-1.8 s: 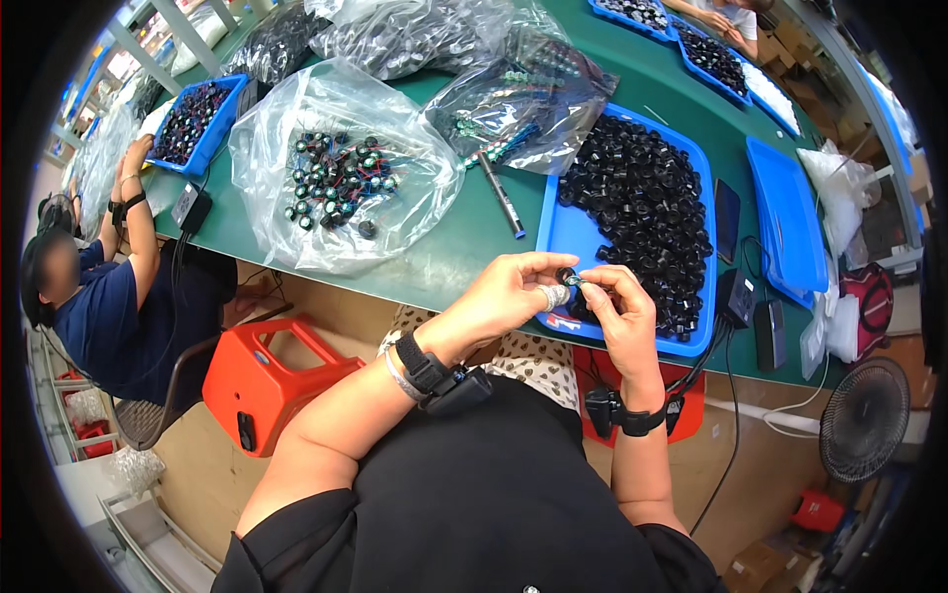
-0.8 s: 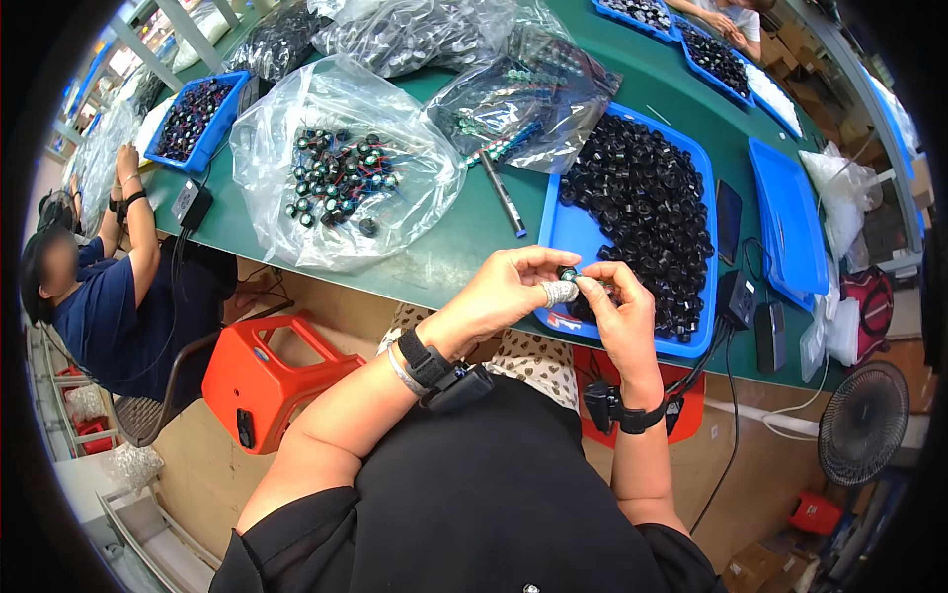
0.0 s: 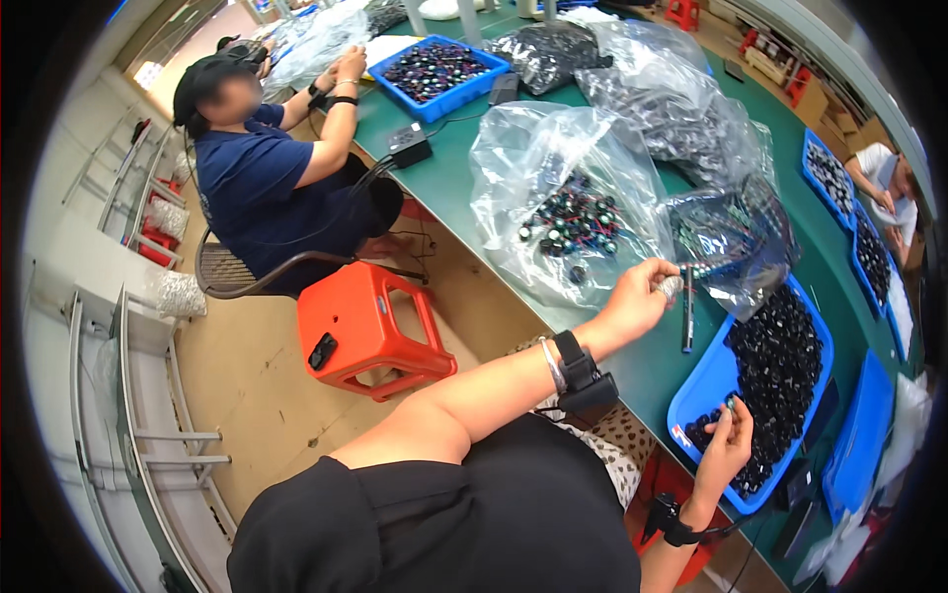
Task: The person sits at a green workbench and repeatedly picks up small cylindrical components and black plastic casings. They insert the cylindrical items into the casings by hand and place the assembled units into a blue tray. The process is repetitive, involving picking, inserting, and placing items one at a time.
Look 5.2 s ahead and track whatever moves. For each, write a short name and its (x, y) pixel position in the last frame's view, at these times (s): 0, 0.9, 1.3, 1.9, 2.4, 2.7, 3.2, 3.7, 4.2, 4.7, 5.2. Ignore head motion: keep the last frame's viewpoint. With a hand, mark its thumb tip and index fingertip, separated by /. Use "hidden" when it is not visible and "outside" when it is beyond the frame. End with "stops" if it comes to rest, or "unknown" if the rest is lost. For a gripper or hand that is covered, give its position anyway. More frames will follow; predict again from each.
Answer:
black plastic casing: hidden hidden hidden (730, 399) (706, 397) (708, 399) (710, 403) (702, 406) (651, 337) (653, 345) (653, 345)
small green wired components: (730, 403) (729, 414) (736, 415) (737, 410) (712, 408) (715, 408) (711, 409) (723, 407) (736, 404) (692, 328) (680, 345)
left hand: (675, 288)/(678, 277) (734, 360)/(749, 349) (733, 376)/(737, 365) (724, 400)/(733, 393) (700, 408)/(717, 386) (703, 416)/(716, 394) (704, 418)/(716, 393) (698, 406)/(708, 395) (651, 341)/(656, 330) (656, 307)/(661, 305) (735, 289)/(741, 290)
right hand: (728, 414)/(734, 399) (726, 424)/(738, 411) (732, 425)/(745, 409) (735, 423)/(745, 406) (716, 418)/(718, 408) (718, 419)/(722, 410) (712, 415)/(714, 413) (696, 423)/(696, 413) (730, 407)/(734, 398) (693, 334)/(700, 338) (666, 338)/(681, 333)

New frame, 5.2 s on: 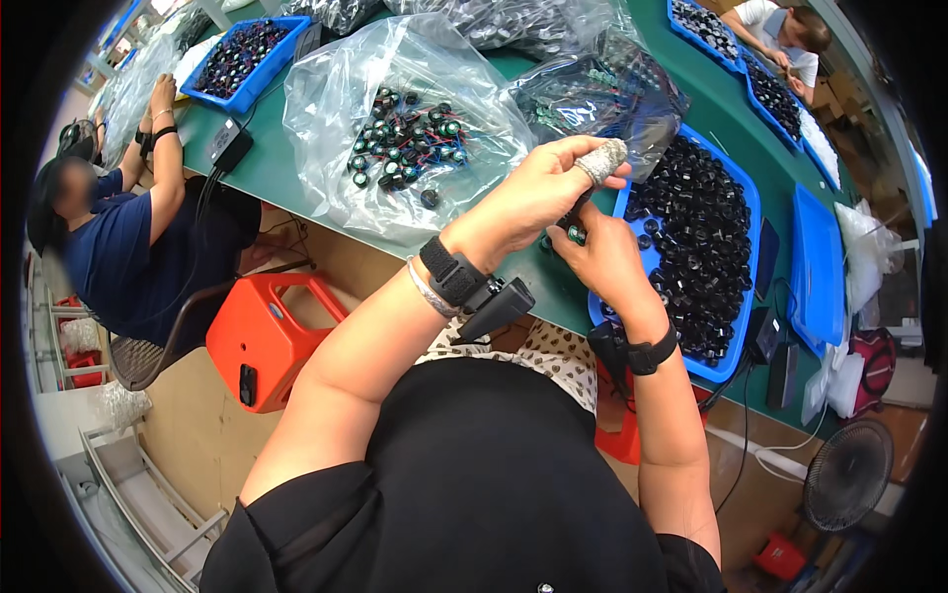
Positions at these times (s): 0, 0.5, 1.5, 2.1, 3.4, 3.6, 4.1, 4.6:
black marker pen with blue end: (576, 206) (576, 220) (591, 203) (556, 190) stops
black plastic casing: hidden hidden hidden hidden (635, 278) (610, 273) (617, 289) (613, 291)
small green wired components: (575, 233) (577, 232) (582, 231) (591, 216) (655, 281) (643, 283) (624, 295) (620, 297)
left hand: (614, 153)/(625, 152) (617, 163)/(628, 178) (533, 158)/(555, 148) (536, 259)/(540, 234) (634, 284)/(640, 263) (619, 287)/(626, 263) (614, 308)/(622, 277) (611, 305)/(619, 280)
right hand: (555, 232)/(572, 220) (554, 238)/(567, 236) (556, 226)/(565, 225) (573, 217)/(596, 209) (657, 291)/(653, 277) (647, 295)/(647, 280) (632, 299)/(633, 294) (626, 298)/(626, 296)

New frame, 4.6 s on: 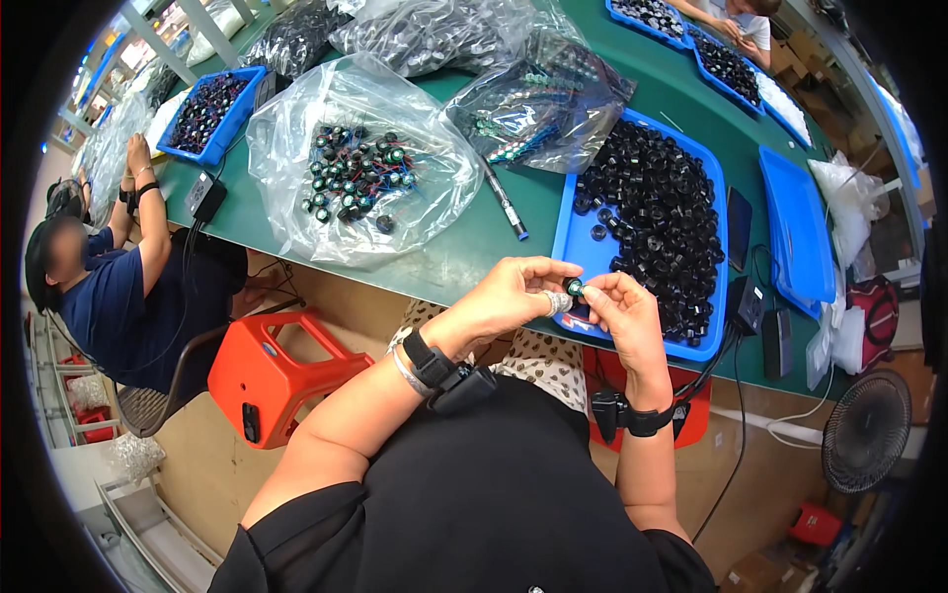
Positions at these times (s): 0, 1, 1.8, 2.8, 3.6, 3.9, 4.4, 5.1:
black plastic casing: (572, 286) (517, 224) hidden hidden hidden hidden hidden hidden
black plastic casing: hidden hidden hidden (576, 275) (581, 274) (588, 282) (437, 175) hidden
small green wired components: (581, 291) (613, 274) (618, 283) (600, 282) (591, 282) (608, 278) (632, 272) (634, 275)
left hand: (569, 300)/(577, 274) (521, 225)/(523, 217) (572, 231)/(583, 215) (575, 290)/(583, 260) (580, 286)/(583, 263) (582, 282)/(588, 264) (446, 178)/(442, 167) (571, 295)/(571, 282)
right hand: (587, 291)/(587, 289) (615, 278)/(612, 269) (619, 295)/(622, 278) (603, 290)/(602, 274) (591, 287)/(593, 280) (598, 295)/(595, 286) (632, 279)/(634, 269) (638, 286)/(643, 273)

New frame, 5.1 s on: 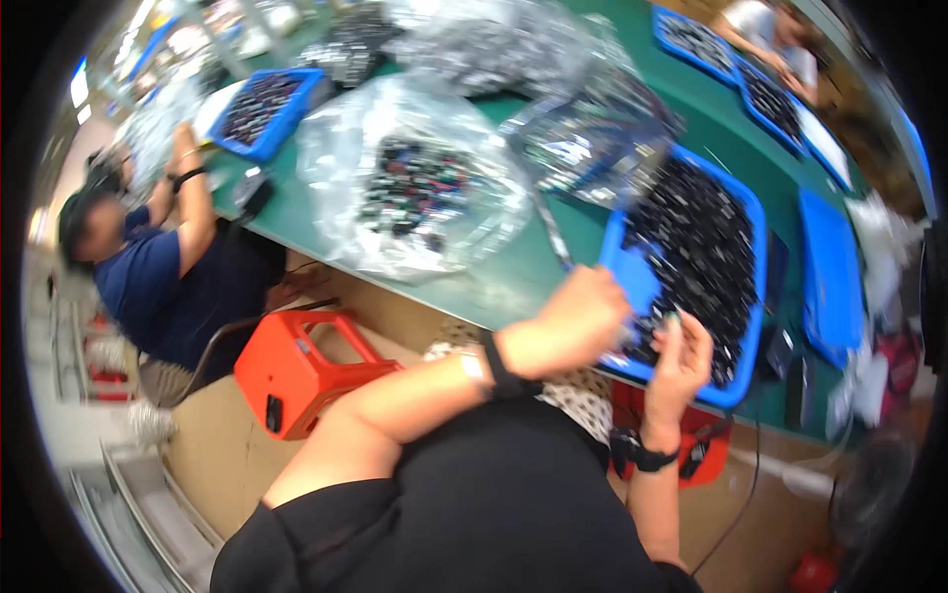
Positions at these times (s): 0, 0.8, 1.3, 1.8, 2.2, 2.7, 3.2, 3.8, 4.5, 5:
black plastic casing: hidden (616, 317) (618, 323) (620, 321) (617, 319) (470, 206) hidden hidden hidden hidden
small green wired components: (673, 316) (635, 320) (624, 328) (627, 327) hidden hidden hidden hidden hidden hidden
small green wired components: hidden hidden hidden hidden hidden hidden hidden (566, 202) (649, 256) (710, 304)
left hand: (609, 329)/(611, 316) (622, 331)/(628, 311) (616, 337)/(624, 311) (617, 338)/(626, 311) (618, 327)/(621, 307) (479, 204)/(481, 192) (403, 187)/(389, 162) (482, 218)/(489, 198) (544, 289)/(573, 273) (634, 319)/(640, 301)
right hand: (674, 326)/(681, 314) (641, 327)/(641, 313) (632, 332)/(629, 324) (632, 329)/(637, 317) (627, 328)/(629, 317) (648, 312)/(648, 306) (574, 187)/(568, 179) (592, 201)/(579, 192) (622, 165)/(615, 155) (713, 311)/(701, 296)

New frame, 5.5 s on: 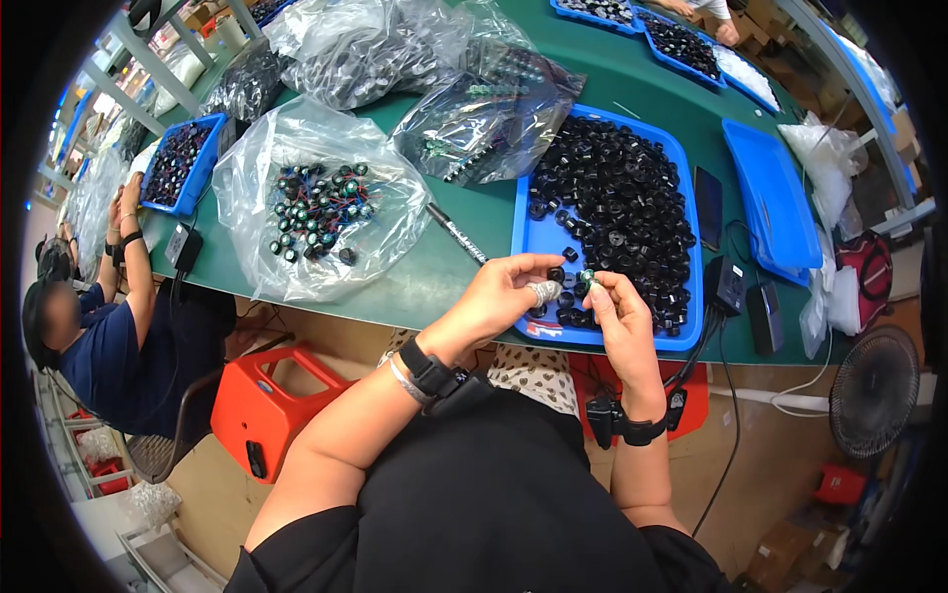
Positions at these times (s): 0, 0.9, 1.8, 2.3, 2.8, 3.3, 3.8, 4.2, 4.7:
black plastic casing: (555, 274) (546, 284) (412, 250) hidden hidden hidden hidden hidden hidden
black plastic casing: hidden hidden hidden hidden (539, 253) (531, 269) (533, 276) (531, 281) (529, 285)
small green wired components: (585, 277) hidden (563, 232) (541, 218) (562, 245) (549, 265) (541, 278) hidden hidden
left hand: (555, 289)/(560, 260) (545, 293)/(548, 273) (410, 249)/(413, 235) (370, 217)/(357, 186) (527, 267)/(535, 252) (522, 275)/(530, 255) (525, 285)/(533, 260) (528, 290)/(532, 267) (525, 289)/(533, 269)
right hand: (593, 289)/(588, 282) (560, 296)/(559, 297) (548, 241)/(561, 228) (547, 225)/(557, 217) (547, 257)/(556, 244) (551, 281)/(547, 265) (550, 285)/(551, 275) (545, 293)/(545, 287) (540, 298)/(532, 293)

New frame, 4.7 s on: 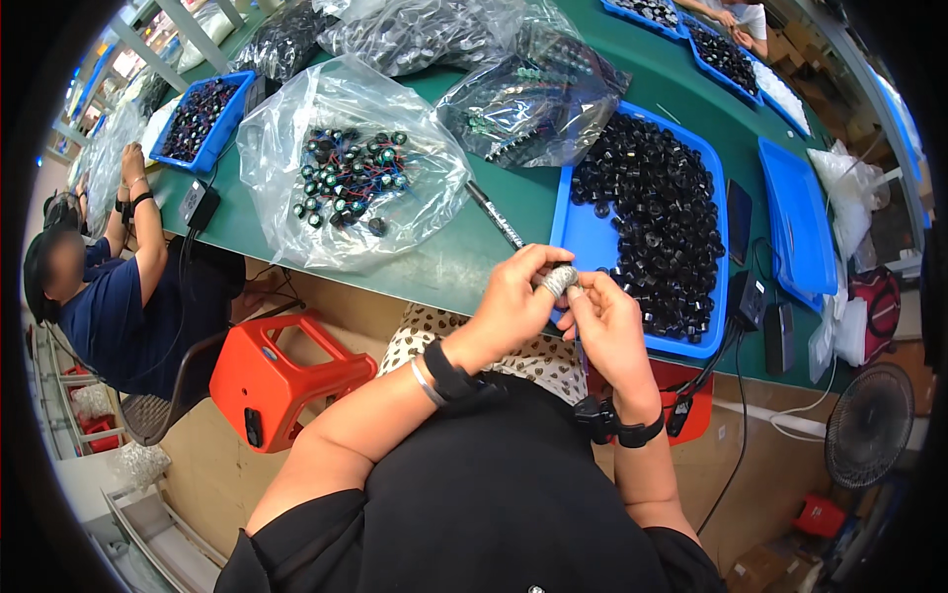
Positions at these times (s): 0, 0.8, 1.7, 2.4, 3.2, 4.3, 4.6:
black plastic casing: (564, 276) (515, 240) hidden hidden hidden hidden hidden
small green wired components: hidden (579, 256) (615, 261) (596, 269) (585, 276) stops
left hand: (560, 279)/(570, 260) (515, 240)/(520, 224) (439, 178)/(434, 152) (574, 277)/(582, 260) (579, 292)/(583, 256) stops
right hand: (574, 290)/(565, 284) (587, 258)/(573, 260) (620, 264)/(614, 264) (603, 275)/(601, 271) (593, 282)/(592, 273) stops

